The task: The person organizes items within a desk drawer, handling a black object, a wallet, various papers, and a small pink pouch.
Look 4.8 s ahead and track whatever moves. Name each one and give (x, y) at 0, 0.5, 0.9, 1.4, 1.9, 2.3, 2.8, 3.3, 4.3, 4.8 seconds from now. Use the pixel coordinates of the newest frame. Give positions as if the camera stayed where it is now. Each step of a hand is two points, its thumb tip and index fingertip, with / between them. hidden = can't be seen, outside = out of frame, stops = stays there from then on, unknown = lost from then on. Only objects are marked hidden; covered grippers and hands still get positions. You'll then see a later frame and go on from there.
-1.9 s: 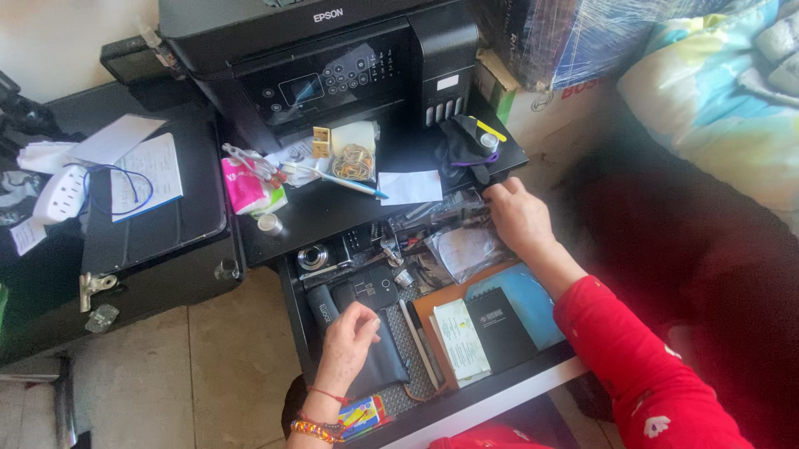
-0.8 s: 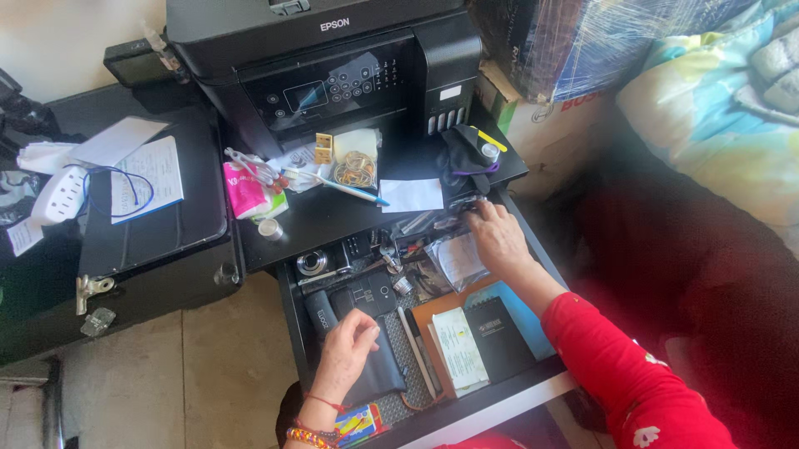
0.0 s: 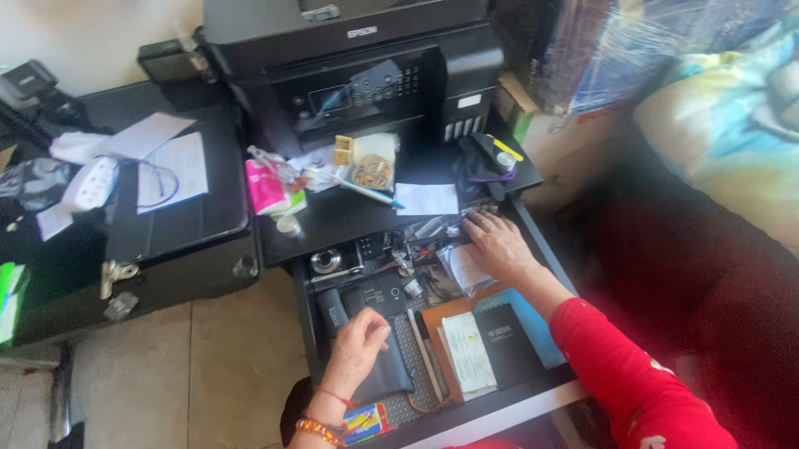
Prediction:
blue and white toothbrush: (365, 192) (366, 193) (356, 173) (434, 241) (438, 228) (432, 226) (415, 230) (415, 231) (409, 228) (409, 228)
clear bag of rubber bands: (373, 165) (373, 165) (373, 165) (373, 165) (373, 165) (373, 165) (373, 165) (373, 165) (375, 157) (394, 146)
right hand: (469, 246)/(465, 218) (403, 216)/(399, 208) (378, 186)/(378, 179) (471, 245)/(464, 239) (464, 235)/(453, 226) (461, 244)/(449, 226) (457, 245)/(439, 228) (453, 245)/(443, 233) (386, 179)/(375, 174) (427, 146)/(422, 133)

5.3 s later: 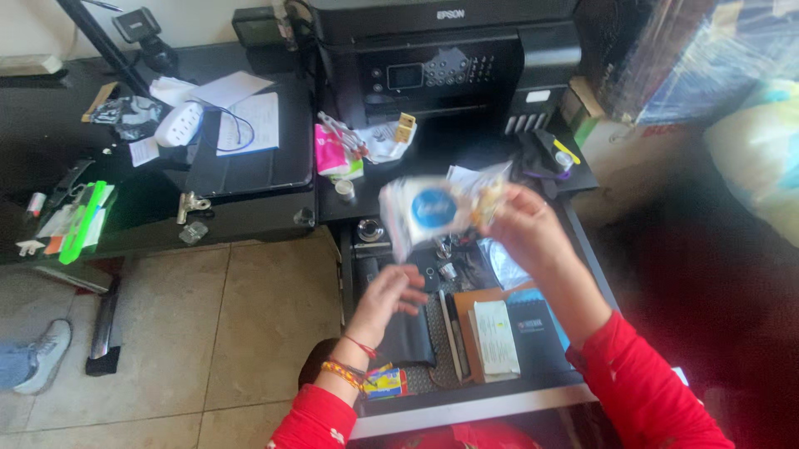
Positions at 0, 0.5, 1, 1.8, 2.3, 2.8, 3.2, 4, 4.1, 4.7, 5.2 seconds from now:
clear bag of rubber bands: (437, 210) (421, 279) (430, 294) (506, 259) (498, 254) (523, 256) stops
black and white voucher card: (474, 176) (474, 176) (474, 176) (474, 176) (474, 176) (474, 176) (449, 195) (387, 348) (385, 348) (383, 347) (394, 346)
left hand: (408, 276)/(418, 275) (406, 279)/(408, 266) (433, 306)/(428, 292) (409, 289)/(403, 269) (410, 291)/(404, 271) (409, 288)/(404, 269) (377, 268)/(374, 257) (363, 268)/(357, 258) (364, 268)/(358, 258) (364, 266)/(359, 258) (388, 262)/(379, 269)
right hand: (499, 207)/(493, 191) (443, 293)/(433, 277) (440, 308)/(435, 286) (537, 275)/(509, 245) (507, 275)/(498, 240) (491, 235)/(490, 212) (464, 209)/(454, 179) (393, 352)/(372, 335) (392, 356)/(371, 337) (395, 348)/(373, 339) (414, 339)/(402, 326)

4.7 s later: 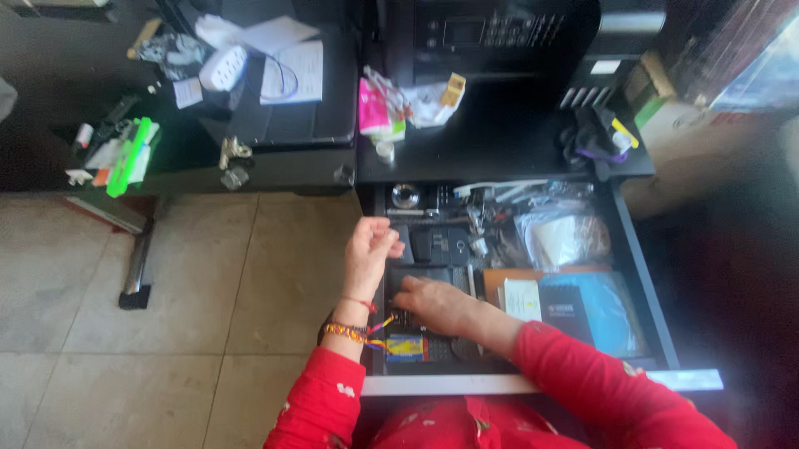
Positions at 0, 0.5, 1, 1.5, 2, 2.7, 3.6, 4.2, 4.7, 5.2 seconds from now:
small wooden holder: (452, 90) (452, 90) (452, 90) (447, 94) (473, 119) stops
white folded face mask: (429, 105) (429, 105) (429, 105) (429, 105) (432, 93) (440, 73) (459, 239) (445, 240) (468, 229) (565, 209)
left hand: (393, 233)/(389, 224) (419, 231)/(409, 237) (453, 144)/(451, 128) (460, 130)/(461, 102) (431, 119)/(448, 89) (408, 96)/(417, 84) (454, 246)/(450, 226) (430, 223)/(420, 228) (409, 209)/(410, 220) (417, 214)/(416, 213)
right hand: (417, 316)/(396, 305) (439, 310)/(428, 296) (447, 293)/(439, 278) (449, 289)/(443, 275) (449, 283)/(442, 271) (449, 278)/(444, 265) (466, 246)/(477, 236) (455, 257)/(463, 246) (496, 227)/(496, 205) (598, 224)/(589, 206)

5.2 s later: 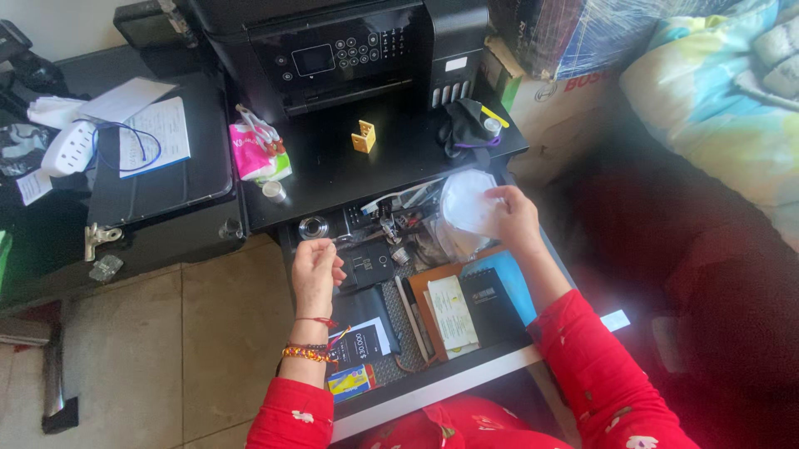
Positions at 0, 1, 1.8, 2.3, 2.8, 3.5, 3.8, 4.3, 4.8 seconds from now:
white folded face mask: (469, 202) (458, 194) (463, 186) (466, 182) (471, 197) stops
left hand: (332, 246)/(331, 245) (339, 252)/(338, 247) (340, 252)/(339, 250) (344, 256)/(342, 253) (312, 227)/(310, 244) (198, 150)/(193, 146) (187, 154)/(181, 145) (190, 151)/(194, 152) (70, 118)/(76, 115)
right hand: (501, 207)/(490, 193) (458, 219)/(456, 192) (448, 217)/(446, 191) (445, 209)/(448, 181) (401, 268)/(407, 262) (403, 269)/(403, 263) (402, 271)/(401, 263) (404, 267)/(405, 259) (403, 264)/(402, 257)

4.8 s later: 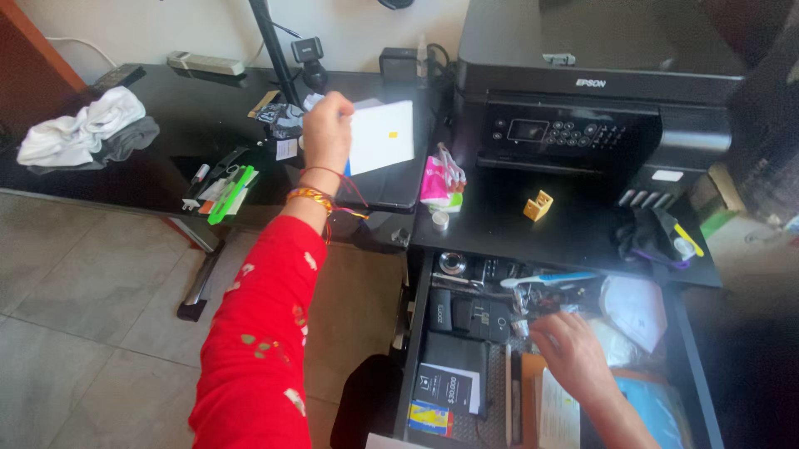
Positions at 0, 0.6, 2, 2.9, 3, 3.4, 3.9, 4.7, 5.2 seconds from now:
white notepad with handwriting: (380, 136) (406, 155) (656, 362) (649, 375) (653, 381) (642, 384) (656, 378) (619, 429) (667, 442)
pale green printed paper slip: (559, 410) (559, 410) (559, 410) (561, 418) (564, 418) (570, 423) (575, 422) (550, 369) (531, 333)
left hand: (345, 113)/(350, 112) (374, 182)/(370, 168) (554, 394)/(556, 357) (552, 401)/(560, 372) (553, 401)/(564, 374) (554, 393)/(563, 377) (563, 398)/(572, 378) (534, 350)/(541, 335) (511, 311)/(514, 295)
right hand: (534, 337)/(537, 330) (566, 322)/(567, 315) (702, 388)/(733, 362) (706, 397)/(736, 365) (711, 405)/(740, 369) (694, 403)/(715, 371) (715, 394)/(739, 374) (677, 426)/(662, 394) (571, 443)/(572, 382)

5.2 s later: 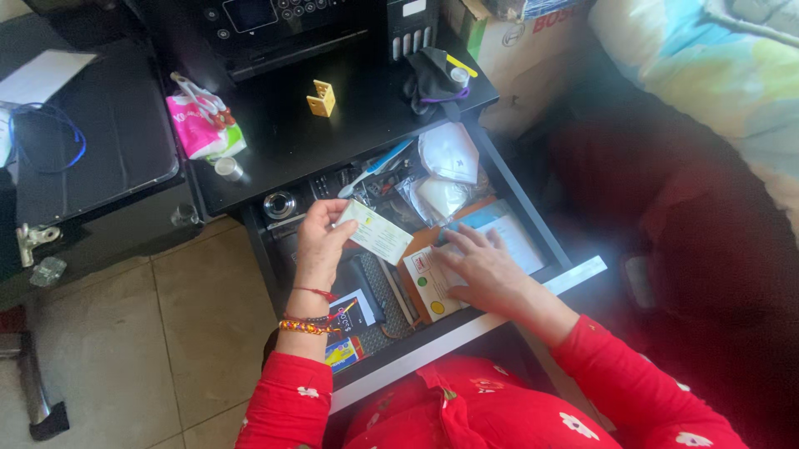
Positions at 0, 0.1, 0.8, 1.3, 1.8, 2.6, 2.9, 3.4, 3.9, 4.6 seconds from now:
pale green printed paper slip: (375, 232) (378, 239) (426, 283) (433, 296) stops
pink tissue pack: (194, 126) (194, 126) (194, 126) (194, 126) (194, 126) (191, 119) (194, 122) (224, 167) (365, 232) (346, 242)
left hand: (354, 222)/(349, 205) (358, 226)/(355, 210) (414, 267)/(409, 245) (428, 280)/(423, 255) (417, 264)/(412, 243) (211, 148)/(213, 143) (206, 146)/(208, 127) (199, 198)/(205, 177) (345, 286)/(345, 252) (339, 256)/(336, 251)
right hand: (450, 295)/(430, 249) (458, 290)/(441, 247) (464, 277)/(446, 251) (450, 281)/(440, 248) (445, 278)/(434, 244) (449, 266)/(443, 242) (450, 265)/(443, 241) (446, 264)/(437, 239) (370, 232)/(378, 186) (360, 277)/(355, 243)

